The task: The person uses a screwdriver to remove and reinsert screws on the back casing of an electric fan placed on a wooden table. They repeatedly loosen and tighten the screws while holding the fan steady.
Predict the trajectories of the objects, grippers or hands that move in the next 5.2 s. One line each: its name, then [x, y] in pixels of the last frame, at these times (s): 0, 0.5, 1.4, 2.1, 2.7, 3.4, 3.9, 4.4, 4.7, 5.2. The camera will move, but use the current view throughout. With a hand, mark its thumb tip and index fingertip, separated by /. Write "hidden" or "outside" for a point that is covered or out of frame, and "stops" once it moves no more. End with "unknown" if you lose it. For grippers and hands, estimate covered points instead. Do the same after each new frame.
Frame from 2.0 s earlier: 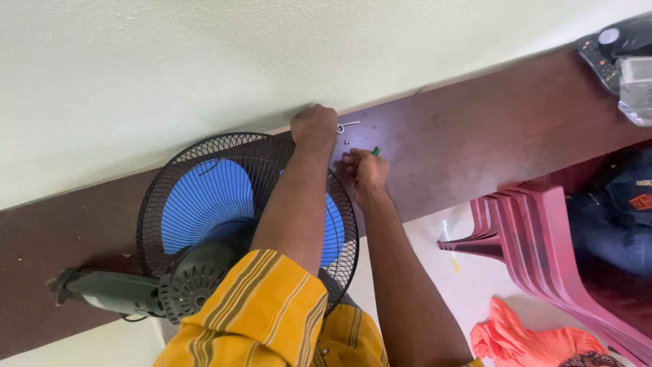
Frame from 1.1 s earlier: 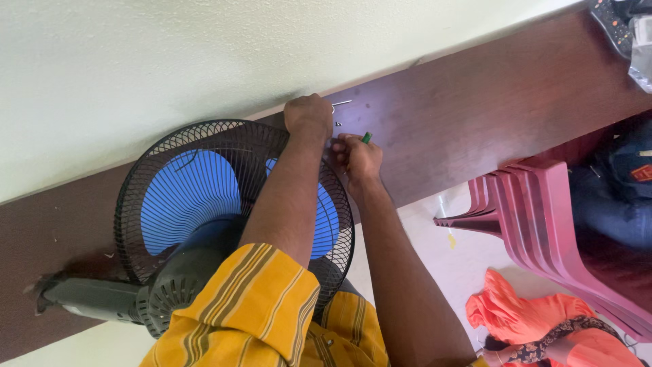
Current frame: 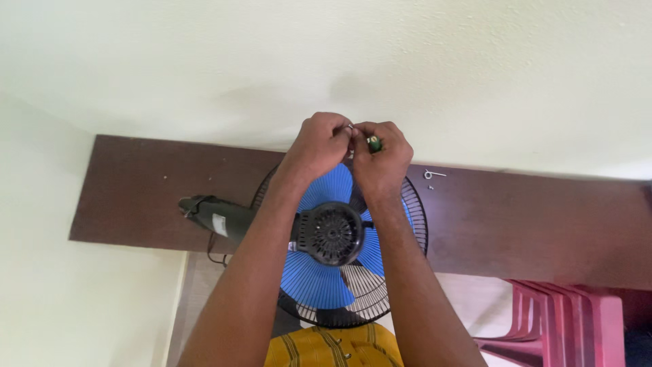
black electric fan with blue blades: [311, 232] [311, 232] [311, 232] [317, 236] [306, 231] [299, 224] [305, 216] [296, 214] [297, 213] [291, 216]
green-handled screwdriver: [374, 145] [253, 172] [200, 219] [206, 214] [192, 213] [120, 221] [122, 224] [119, 227] [113, 229] [108, 224]
left hand: [347, 134]/[348, 141] [230, 171]/[240, 170] [182, 221]/[190, 217] [196, 221]/[207, 221] [188, 218]/[190, 216] [168, 217]/[157, 224] [172, 212]/[153, 223] [172, 209]/[127, 216] [173, 212]/[136, 217] [163, 213]/[129, 221]
right hand: [357, 130]/[359, 126] [244, 174]/[244, 165] [186, 222]/[194, 221] [193, 214]/[201, 217] [176, 214]/[187, 215] [107, 232]/[109, 223] [118, 230]/[117, 228] stops

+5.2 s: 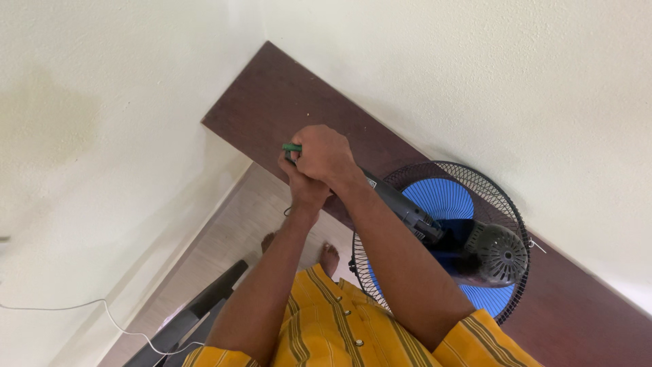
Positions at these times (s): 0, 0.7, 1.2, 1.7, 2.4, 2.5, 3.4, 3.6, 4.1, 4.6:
green-handled screwdriver: [295, 148] [310, 139] [312, 157] [308, 154] [307, 153] [307, 153] [307, 142] [304, 145] stops
left hand: [338, 165]/[296, 148] [347, 170]/[302, 152] [344, 166]/[298, 151] [348, 168]/[298, 151] [351, 169]/[300, 152] [352, 168]/[300, 151] [349, 163]/[300, 149] stops
right hand: [300, 157]/[298, 159] [303, 160]/[301, 153] [307, 168]/[304, 159] [303, 166]/[306, 158] [304, 165]/[302, 160] [307, 166]/[304, 161] [296, 145]/[296, 145] [295, 151]/[298, 150] [292, 153]/[293, 149] [291, 156]/[290, 148]

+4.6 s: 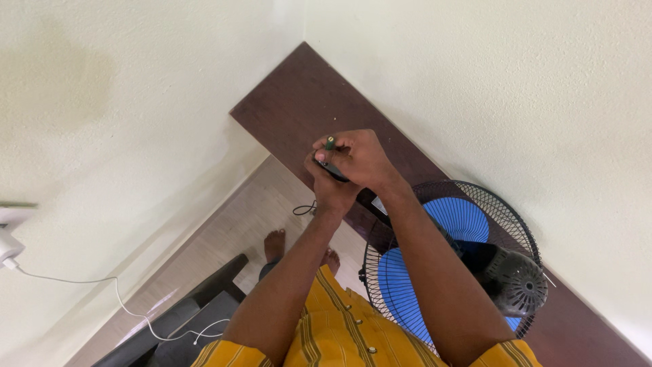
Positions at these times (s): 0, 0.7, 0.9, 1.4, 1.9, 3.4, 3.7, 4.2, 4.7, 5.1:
green-handled screwdriver: [329, 146] [328, 148] [332, 147] [332, 147] [334, 145] [411, 167] [408, 175] [405, 177] [404, 180] [397, 179]
right hand: [318, 154]/[317, 146] [318, 159]/[316, 149] [322, 155]/[321, 147] [322, 155]/[320, 145] [324, 155]/[323, 146] [408, 159]/[402, 154] [398, 169]/[398, 168] [395, 173]/[397, 169] stops

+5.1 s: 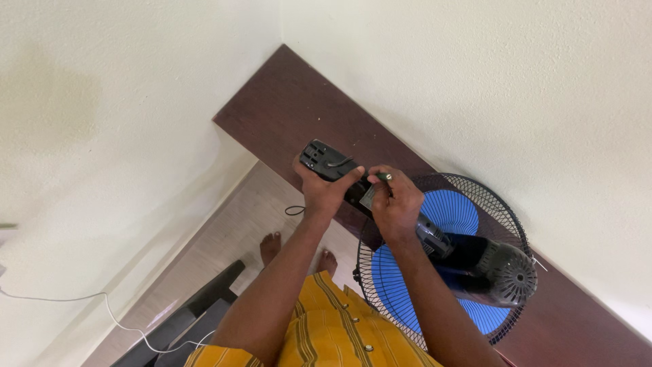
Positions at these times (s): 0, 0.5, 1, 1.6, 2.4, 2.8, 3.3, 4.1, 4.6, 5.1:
green-handled screwdriver: [382, 176] [380, 175] [389, 175] [375, 189] [330, 142] [326, 141] [320, 140] [322, 144] [317, 146] [313, 150]
right hand: [380, 174]/[378, 170] [374, 175]/[373, 173] [379, 172]/[380, 168] [369, 188]/[371, 180] [325, 146]/[325, 137] [327, 143]/[318, 136] [319, 146]/[316, 143] [323, 151]/[316, 146] [311, 153]/[314, 147] [305, 148]/[324, 155]

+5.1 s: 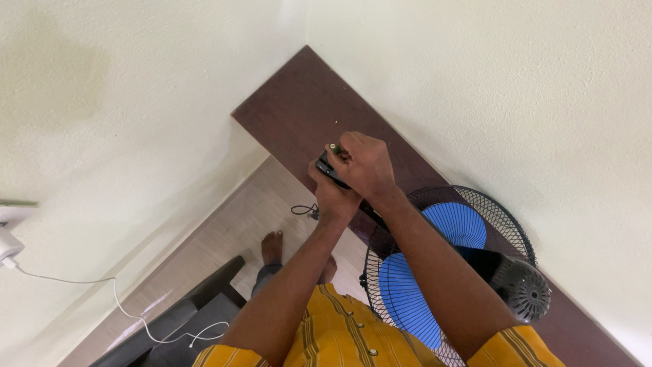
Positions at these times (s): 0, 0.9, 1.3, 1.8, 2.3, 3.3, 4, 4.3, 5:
black electric fan with blue blades: [450, 255] [445, 258] [445, 262] [433, 267] [430, 264] [437, 263] stops
green-handled screwdriver: [335, 150] [432, 213] [438, 212] [438, 219] [435, 264] [423, 272] stops
left hand: [368, 176]/[319, 159] [371, 175]/[323, 162] [363, 177]/[346, 185] [402, 233]/[388, 227] [402, 224]/[389, 222] [411, 224]/[398, 224] stops
right hand: [327, 147]/[346, 156] [412, 211]/[426, 228] [407, 213]/[428, 220] [420, 213]/[429, 229] [432, 260]/[435, 255] [420, 270]/[430, 269] [421, 271]/[430, 268] [421, 272]/[428, 266] [415, 265]/[424, 263]

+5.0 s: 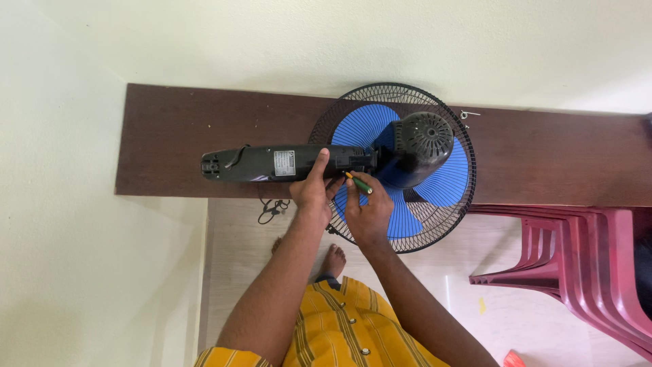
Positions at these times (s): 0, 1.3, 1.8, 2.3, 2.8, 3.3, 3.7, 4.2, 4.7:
green-handled screwdriver: [359, 182] [351, 192] [350, 193] [352, 189] [351, 189] [354, 188] [351, 186] [363, 179] [356, 180]
right hand: [349, 181]/[354, 173] [345, 189]/[346, 179] [343, 190]/[345, 182] [345, 186]/[349, 180] [345, 186]/[349, 180] [350, 187]/[349, 178] [343, 182]/[349, 180] [352, 168]/[362, 169] [346, 178]/[354, 177]

